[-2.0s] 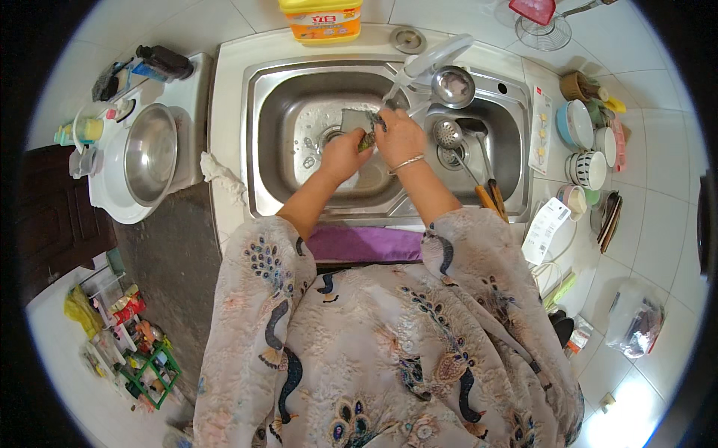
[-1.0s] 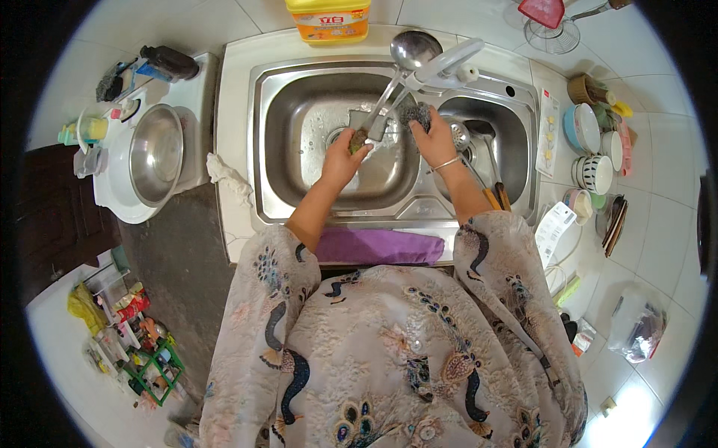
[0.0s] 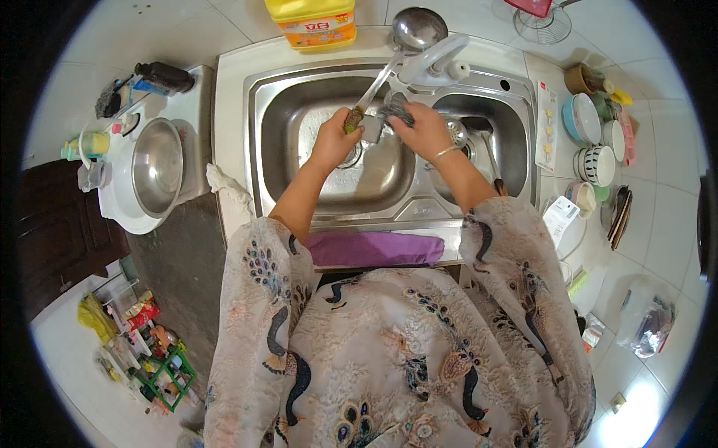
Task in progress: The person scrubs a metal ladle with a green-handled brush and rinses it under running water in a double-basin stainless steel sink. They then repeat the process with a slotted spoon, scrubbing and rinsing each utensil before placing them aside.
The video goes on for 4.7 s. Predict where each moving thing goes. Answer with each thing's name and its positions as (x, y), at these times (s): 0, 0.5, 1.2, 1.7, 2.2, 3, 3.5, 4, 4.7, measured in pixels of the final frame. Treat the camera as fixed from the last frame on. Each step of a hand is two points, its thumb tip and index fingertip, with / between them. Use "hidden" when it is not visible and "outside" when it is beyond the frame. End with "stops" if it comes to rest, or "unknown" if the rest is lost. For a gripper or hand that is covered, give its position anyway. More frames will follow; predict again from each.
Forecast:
metal ladle with green handle: (381, 77) (386, 77) (389, 76) (390, 71) (394, 82) (396, 83) (402, 80) (394, 72) (396, 72)
steel wool scrubber: (396, 111) (368, 105) (379, 104) (405, 110) (386, 124) (389, 124) (386, 119) (387, 103) (412, 90)
left hand: (362, 131)/(353, 124) (366, 132)/(356, 126) (373, 130)/(365, 121) (378, 127)/(371, 116) (374, 138)/(368, 126) (378, 138)/(372, 127) (377, 132)/(371, 118) (376, 128)/(370, 118) (389, 123)/(385, 118)
right hand: (388, 120)/(393, 112) (371, 116)/(381, 110) (369, 103)/(382, 106) (397, 120)/(407, 106) (375, 112)/(382, 112) (377, 117)/(384, 112) (375, 102)/(388, 102) (371, 104)/(386, 100) (411, 81)/(409, 62)

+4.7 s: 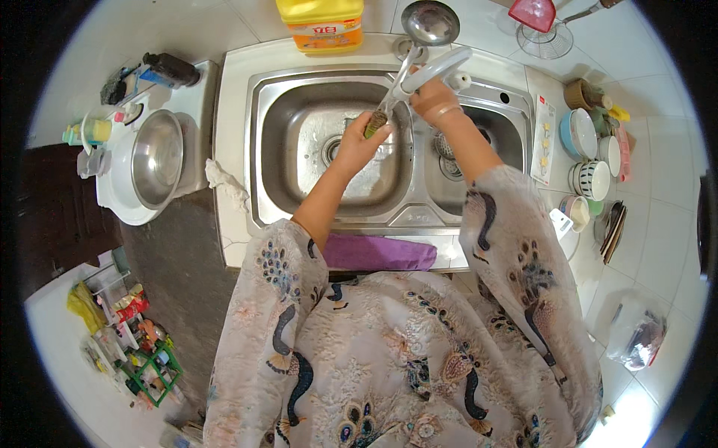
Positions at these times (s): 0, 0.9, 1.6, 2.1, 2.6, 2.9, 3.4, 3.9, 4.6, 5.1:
metal ladle with green handle: (398, 81) (384, 91) (389, 96) (385, 97) (380, 94) (376, 85) (379, 92) (375, 93) (372, 90) (382, 96)
steel wool scrubber: (413, 99) (392, 121) (373, 117) (369, 121) (374, 108) (399, 111) (362, 120) (367, 123) (372, 119) (372, 119)
left hand: (389, 130)/(385, 125) (362, 132)/(372, 149) (368, 148)/(369, 157) (366, 145)/(368, 153) (361, 139)/(361, 148) (360, 123)/(362, 132) (355, 143)/(353, 150) (356, 142)/(356, 150) (353, 138)/(352, 145) (360, 138)/(353, 143)
right hand: (412, 90)/(412, 71) (381, 124)/(379, 114) (377, 126)/(371, 118) (375, 130)/(372, 119) (377, 125)/(374, 116) (390, 117)/(394, 104) (365, 125)/(370, 116) (367, 131)/(375, 123) stops

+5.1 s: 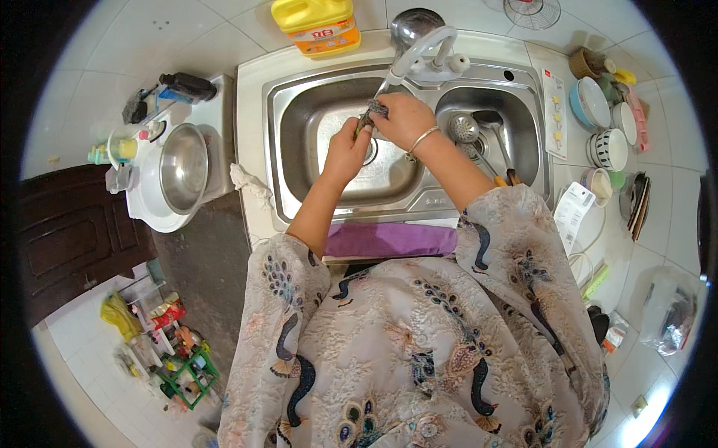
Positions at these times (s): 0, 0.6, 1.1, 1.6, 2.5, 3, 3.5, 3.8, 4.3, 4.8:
metal ladle with green handle: (384, 86) (379, 82) (377, 92) (385, 87) (376, 69) (387, 94) (391, 96) (389, 94) (388, 91) (384, 90)
steel wool scrubber: (377, 109) (373, 109) (380, 120) (378, 108) (392, 97) (362, 122) (361, 118) (371, 123) (375, 112) (358, 109)
left hand: (368, 128)/(363, 134) (363, 129)/(362, 137) (363, 134)/(363, 139) (368, 132)/(366, 140) (365, 114)/(364, 123) (356, 137)/(351, 143) (359, 140)/(355, 150) stops
right hand: (374, 116)/(383, 108) (370, 117)/(377, 107) (383, 124)/(389, 115) (374, 114)/(379, 103) (384, 106)/(389, 98) (367, 127)/(363, 119) (362, 124)/(368, 121) (370, 130)/(361, 121) (363, 109)/(370, 103) (363, 118)/(364, 105)

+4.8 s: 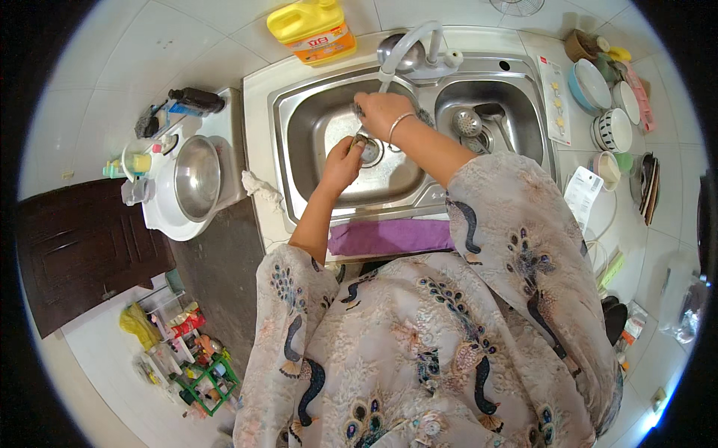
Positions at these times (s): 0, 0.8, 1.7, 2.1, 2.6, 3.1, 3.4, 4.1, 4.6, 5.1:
metal ladle with green handle: (383, 90) (373, 96) (378, 98) (365, 100) (370, 93) (364, 97) (374, 90) (368, 97) stops
steel wool scrubber: (359, 110) (374, 125) (361, 129) (371, 99) (366, 129) (399, 129) (378, 122) (377, 128) (401, 114) (357, 127)
left hand: (363, 141)/(364, 150) (363, 143)/(368, 151) (366, 143)/(369, 152) (360, 140)/(367, 144) (356, 141)/(367, 142) (350, 141)/(368, 145) (356, 134)/(371, 139) (368, 144)/(358, 138) (366, 149)/(352, 137) (367, 151)/(353, 141)
right hand: (364, 118)/(365, 106) (377, 127)/(372, 115) (370, 129)/(367, 121) (376, 107)/(375, 95) (365, 128)/(364, 119) (395, 133)/(393, 125) (383, 130)/(378, 117) (375, 130)/(373, 121) (391, 116)/(393, 107) (361, 133)/(362, 123)

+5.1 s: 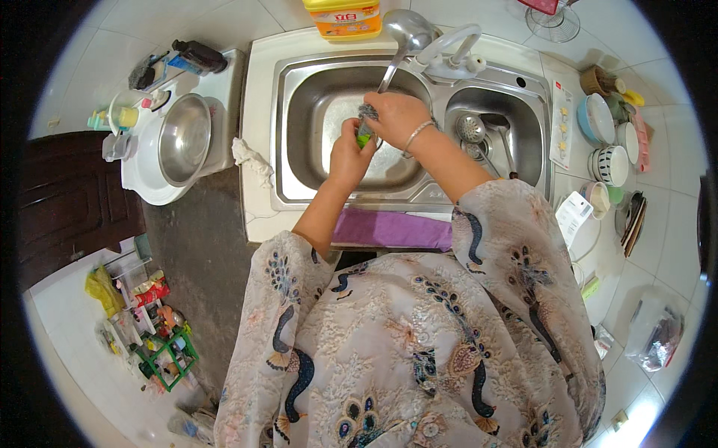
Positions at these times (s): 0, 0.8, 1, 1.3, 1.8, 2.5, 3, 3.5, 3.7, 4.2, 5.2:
metal ladle with green handle: (385, 83) (366, 75) (388, 76) (398, 73) (408, 70) (398, 64) (412, 66) (415, 67) (414, 62) (410, 58) (418, 56)
steel wool scrubber: (368, 112) (393, 106) (395, 101) (425, 50) (430, 75) (432, 85) (416, 85) (409, 93) (422, 88) (413, 89) (435, 67)
left hand: (372, 138)/(359, 126) (367, 125)/(353, 114) (377, 132)/(365, 121) (388, 127)/(376, 119) (404, 118)/(391, 110) (394, 116)/(382, 108) (403, 117)/(396, 108) (393, 114)/(385, 100) (399, 115)/(391, 100) (394, 112)/(386, 96) (410, 108)/(401, 98)
right hand: (371, 118)/(374, 108) (383, 110)/(389, 102) (389, 109)/(392, 97) (427, 59)/(435, 56) (421, 89)/(422, 78) (418, 102)/(424, 92) (400, 94)/(409, 89) (393, 85)/(400, 89) (399, 88)/(402, 86) (395, 85)/(400, 89) (434, 71)/(432, 59)

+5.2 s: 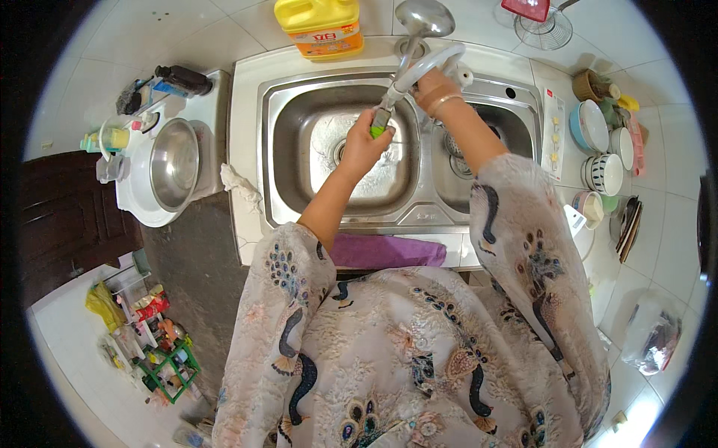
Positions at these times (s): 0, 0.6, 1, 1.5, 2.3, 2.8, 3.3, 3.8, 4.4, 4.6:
metal ladle with green handle: (399, 75) (363, 107) (364, 109) (345, 121) (347, 136) (328, 115) (307, 130) (338, 123) (325, 139) (349, 134)
steel wool scrubber: (416, 90) (410, 105) (356, 132) (389, 137) (382, 146) (382, 146) (382, 146) (382, 146) (382, 146) hidden
left hand: (393, 130)/(384, 120) (350, 151)/(358, 152) (349, 161)/(357, 163) (336, 159)/(352, 154) (364, 147)/(374, 148) (367, 105)/(362, 106) (327, 114)/(339, 110) (370, 114)/(369, 104) (371, 137)/(366, 122) (379, 138)/(384, 129)
right hand: (418, 88)/(415, 75) (407, 104)/(417, 93) (359, 122)/(366, 113) (382, 129)/(389, 124) (412, 80)/(427, 70) (422, 89)/(421, 75) (386, 100)/(379, 101) (414, 80)/(409, 73) (414, 95)/(420, 90) (415, 128)/(411, 130)

